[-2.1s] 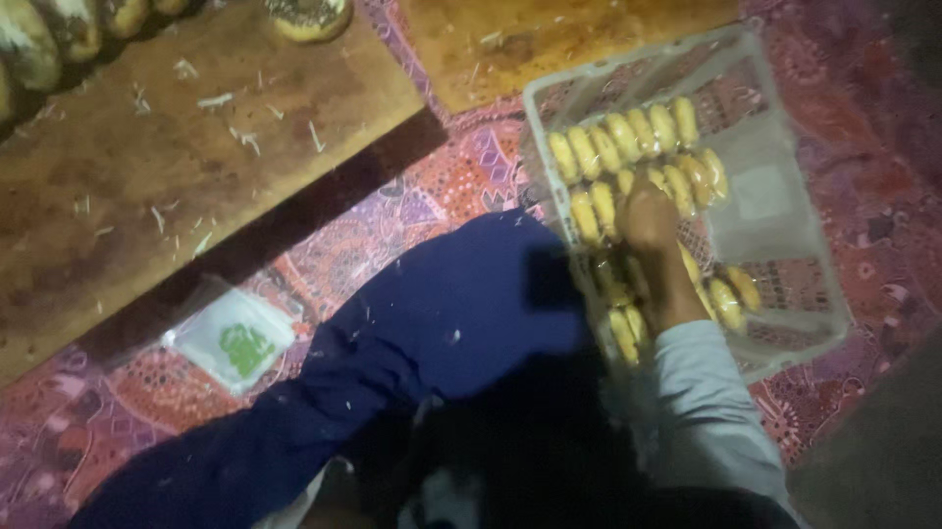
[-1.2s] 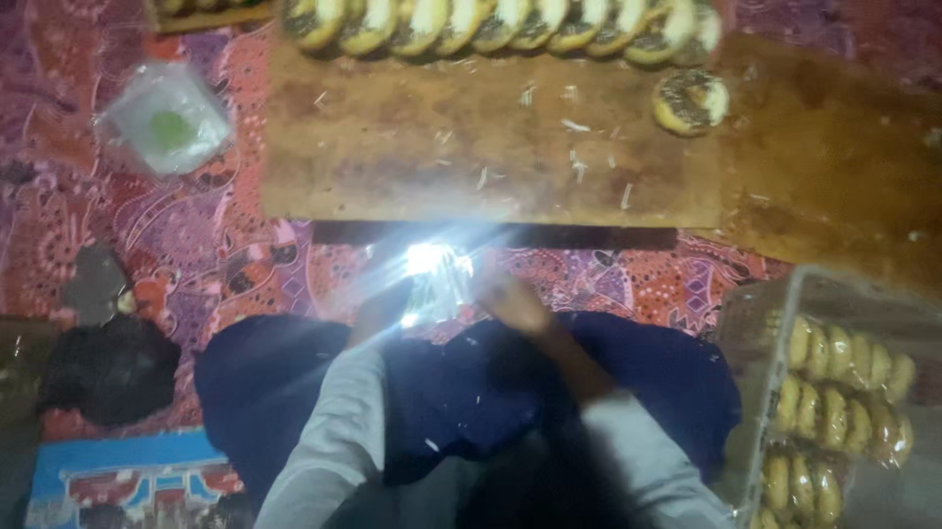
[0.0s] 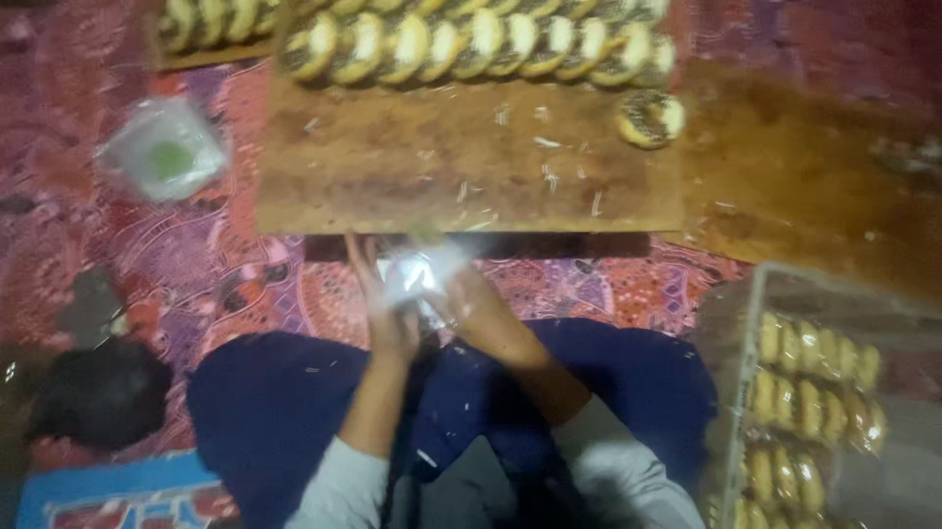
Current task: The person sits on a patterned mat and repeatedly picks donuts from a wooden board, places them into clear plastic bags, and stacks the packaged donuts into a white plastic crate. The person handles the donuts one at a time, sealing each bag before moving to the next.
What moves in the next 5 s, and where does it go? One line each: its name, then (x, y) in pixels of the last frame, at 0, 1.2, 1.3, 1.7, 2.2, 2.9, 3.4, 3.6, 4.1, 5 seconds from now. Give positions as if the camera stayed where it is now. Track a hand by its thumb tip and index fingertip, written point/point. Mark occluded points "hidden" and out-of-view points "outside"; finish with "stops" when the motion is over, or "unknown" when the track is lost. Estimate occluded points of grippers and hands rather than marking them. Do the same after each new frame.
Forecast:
donut with chocolate and cheese topping: (649, 118) (469, 212) (471, 205) (376, 286) (261, 492) (210, 477) (217, 522) (224, 467) (243, 472) (482, 293)
clear plastic bag with green logo: (419, 267) (460, 203) (466, 203) (349, 308) (224, 503) (175, 489) (197, 527) (193, 477) (230, 476) (481, 294)
left hand: (418, 287)/(383, 249) (472, 224)/(466, 202) (489, 261)/(468, 230) (414, 382)/(398, 346) (221, 451)/(223, 434) (186, 484)/(188, 460) (201, 500)/(204, 479) (217, 495)/(198, 478) (216, 459)/(228, 452) (382, 289)/(373, 283)
right hand: (426, 295)/(419, 262) (466, 252)/(499, 184) (467, 247)/(501, 178) (380, 330)/(393, 261) (246, 474)/(251, 464) (300, 432)/(278, 415) (279, 446)/(263, 424) (307, 459)/(287, 417) (271, 400)/(268, 404) (485, 286)/(500, 269)

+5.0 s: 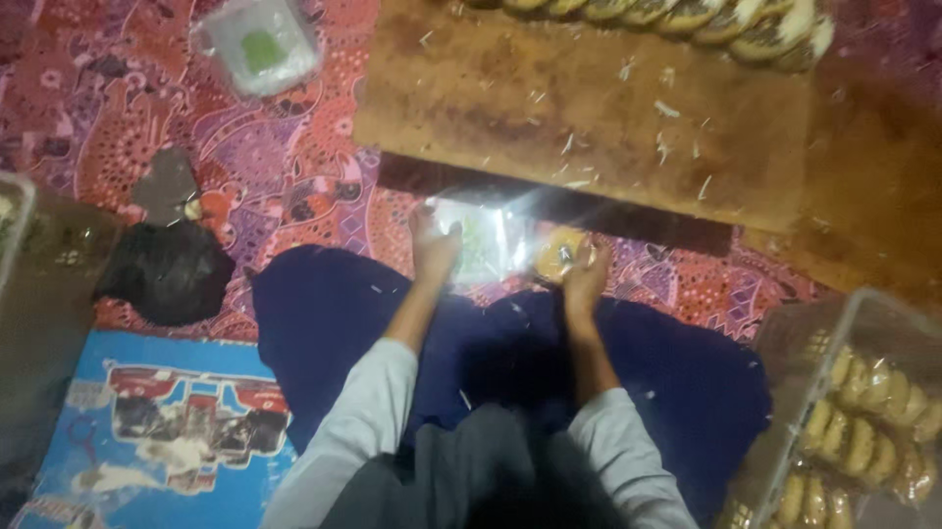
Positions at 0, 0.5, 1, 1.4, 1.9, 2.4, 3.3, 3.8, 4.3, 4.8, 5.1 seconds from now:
donut with chocolate and cheese topping: (559, 254) (589, 271) stops
clear plastic bag with green logo: (559, 254) (589, 271) stops
clear plastic bag with green logo: (478, 242) (491, 238) (466, 254) (456, 277) (456, 266) (478, 235) (469, 230) (465, 241) (437, 258) (395, 117) (380, 95)
left hand: (452, 226)/(444, 217) (484, 300)/(486, 282) (439, 251)/(443, 245) (412, 250)/(397, 222) (410, 249)/(410, 238) (439, 222)/(428, 205) (460, 231)/(443, 213) (432, 240)/(430, 228) (384, 201)/(382, 191) (385, 167)/(363, 125) (364, 82)/(363, 65)
right hand: (559, 248)/(577, 235) (515, 233)/(507, 231) (482, 261)/(492, 220) (461, 252)/(460, 245) (488, 236)/(481, 224) (611, 235)/(602, 232) (468, 232)/(466, 222) (492, 248)/(483, 206) (435, 224)/(423, 182) (395, 155)/(384, 129) (388, 106)/(383, 76)

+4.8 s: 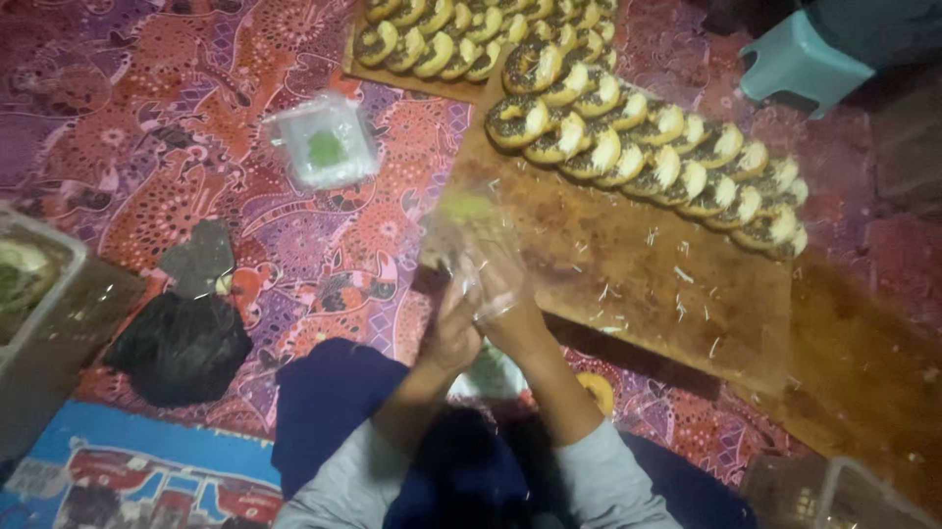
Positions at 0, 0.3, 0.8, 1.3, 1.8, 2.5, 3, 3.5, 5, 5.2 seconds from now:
donut with chocolate and cheese topping: (593, 392) (593, 392) (593, 392) (593, 392) (593, 392) (593, 392) (593, 392) (593, 392) (579, 371) (554, 363)
donut with chocolate and cheese topping: (517, 122) (517, 122) (512, 126) (419, 206) (424, 336) (372, 484) (392, 476) (391, 457) (557, 366) (541, 358)
clear plastic bag with green logo: (593, 392) (593, 392) (593, 392) (593, 392) (593, 392) (593, 392) (593, 392) (593, 392) (579, 371) (554, 363)
clear plastic bag with green logo: (474, 242) (442, 210) (383, 195) (417, 208) (424, 330) (371, 464) (395, 457) (390, 445) (555, 366) (538, 357)
left hand: (463, 287)/(454, 250) (427, 196)/(426, 181) (344, 173)/(368, 168) (395, 215)/(417, 193) (465, 413)/(455, 382) (331, 431)/(334, 421) (347, 448)/(353, 434) (315, 427)/(346, 411) (542, 373)/(544, 353) (536, 372)/(532, 345)
right hand: (469, 276)/(463, 252) (461, 228)/(458, 202) (504, 156)/(537, 106) (415, 243)/(447, 189) (447, 362)/(455, 302) (368, 455)/(388, 448) (408, 400)/(400, 363) (409, 431)/(391, 413) (604, 364)/(600, 353) (589, 364)/(593, 345)

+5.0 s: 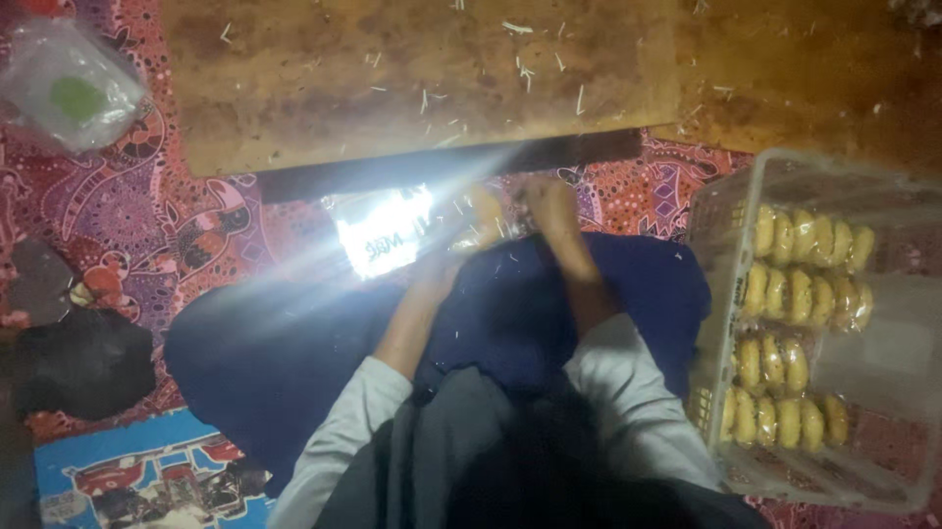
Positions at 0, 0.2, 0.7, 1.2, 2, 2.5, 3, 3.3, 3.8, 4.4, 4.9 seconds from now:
donut with chocolate and cheese topping: (497, 215) (459, 222) (527, 226) (915, 377) (869, 358) stops
donut with chocolate and cheese topping: (474, 220) (447, 222) (502, 231) (895, 373) (848, 356) stops
clear plastic bag with green logo: (497, 215) (459, 222) (527, 226) (915, 377) (869, 358) stops
clear plastic bag with green logo: (474, 220) (447, 222) (504, 228) (895, 373) (848, 356) stops
left hand: (456, 236)/(456, 213) (440, 241)/(432, 214) (509, 240)/(499, 193) (581, 282)/(578, 236) (463, 304)/(445, 298) (466, 304)/(450, 294) (467, 305)/(452, 298) (464, 307)/(450, 297) (462, 303)/(447, 295) stops
right hand: (523, 194)/(518, 184) (496, 204)/(498, 181) (557, 292)/(558, 265) (842, 358)/(899, 358) (614, 373)/(610, 350) (751, 399)/(754, 336) (727, 350)/(736, 350) (716, 339)/(742, 322) (713, 309)/(732, 293) (737, 332)/(751, 322) (730, 316)/(741, 306)

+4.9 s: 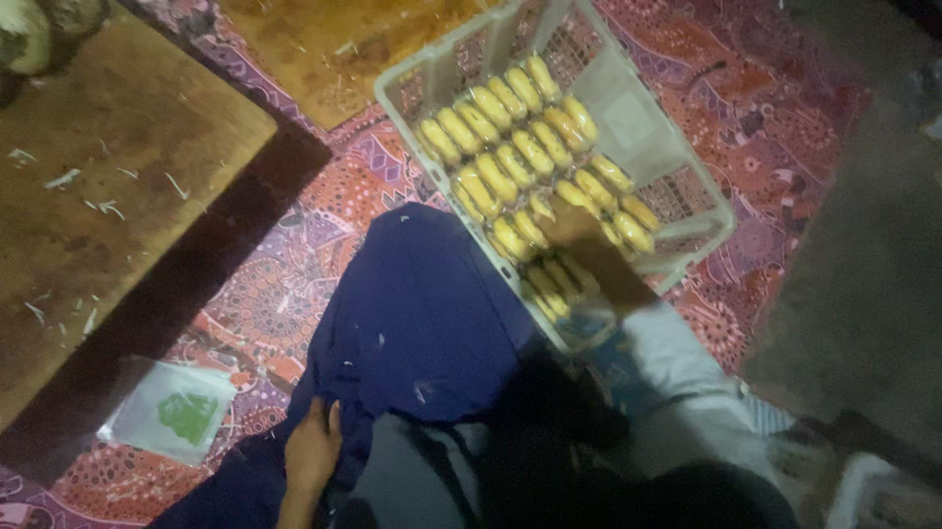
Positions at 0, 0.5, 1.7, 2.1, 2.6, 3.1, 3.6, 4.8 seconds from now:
clear plastic bag with green logo: (172, 411) (172, 411) (176, 422) outside outside outside outside outside
left hand: (336, 401)/(322, 403) (333, 401)/(321, 408) (195, 402)/(167, 401) (143, 461)/(66, 473) outside outside outside outside
right hand: (543, 211)/(547, 194) (583, 195)/(612, 162) (474, 227)/(476, 197) (136, 429)/(134, 416) outside outside outside outside

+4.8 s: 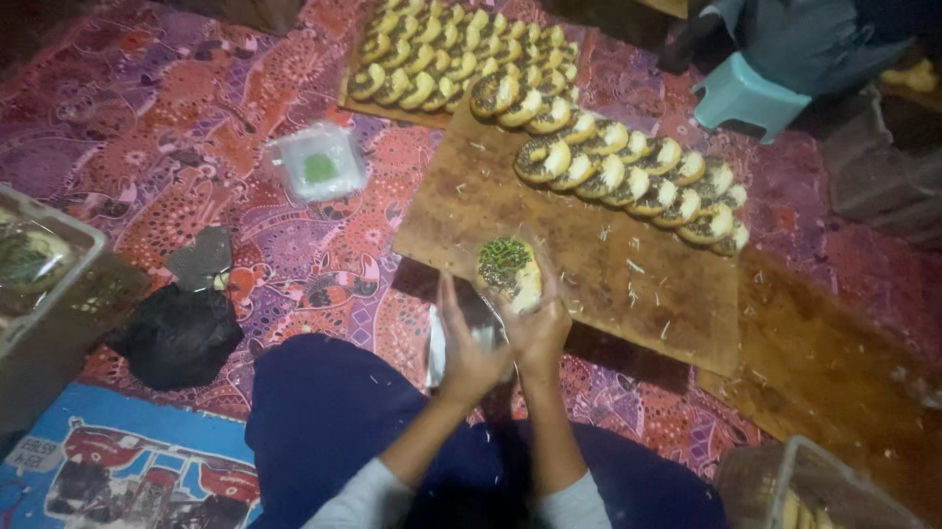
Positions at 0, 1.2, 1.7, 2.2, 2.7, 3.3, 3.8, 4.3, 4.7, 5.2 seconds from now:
donut with chocolate and cheese topping: (508, 273) (338, 421) (359, 420) (349, 371) (379, 384) outside outside outside outside outside
clear plastic bag with green logo: (505, 275) (335, 418) (356, 415) (347, 375) (383, 384) outside outside outside outside outside
left hand: (531, 348)/(485, 285) (301, 401)/(312, 386) (291, 387)/(334, 380) (315, 399)/(317, 414) (351, 412)/(352, 423) (493, 422)/(492, 421) (482, 431)/(479, 428) (472, 426)/(468, 425) stops
right hand: (491, 297)/(538, 249) (408, 347)/(402, 330) (386, 384)/(371, 380) (396, 367)/(399, 374) (466, 377)/(472, 368) outside outside outside outside outside

